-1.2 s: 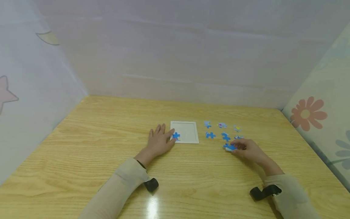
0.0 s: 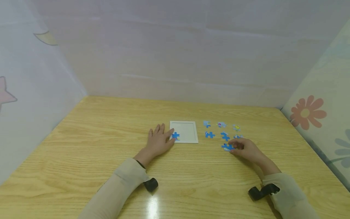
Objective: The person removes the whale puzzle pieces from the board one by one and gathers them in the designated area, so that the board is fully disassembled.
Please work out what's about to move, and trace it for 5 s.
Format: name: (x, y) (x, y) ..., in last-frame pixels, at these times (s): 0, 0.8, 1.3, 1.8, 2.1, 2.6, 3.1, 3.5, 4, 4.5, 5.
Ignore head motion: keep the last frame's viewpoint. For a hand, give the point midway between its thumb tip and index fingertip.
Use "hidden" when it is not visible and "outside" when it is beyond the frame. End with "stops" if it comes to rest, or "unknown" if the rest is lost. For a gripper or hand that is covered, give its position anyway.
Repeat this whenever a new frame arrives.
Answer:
right hand: (224, 148) (219, 138) (202, 132) (183, 131) (178, 131) (176, 135) stops

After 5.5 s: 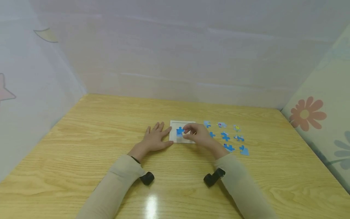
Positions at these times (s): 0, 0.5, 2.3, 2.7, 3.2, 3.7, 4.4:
blue corner puzzle piece: (180, 131) (191, 130) (211, 144) stops
right hand: (178, 133) (190, 132) (210, 144) (209, 145) (209, 146) (209, 146) (210, 143)

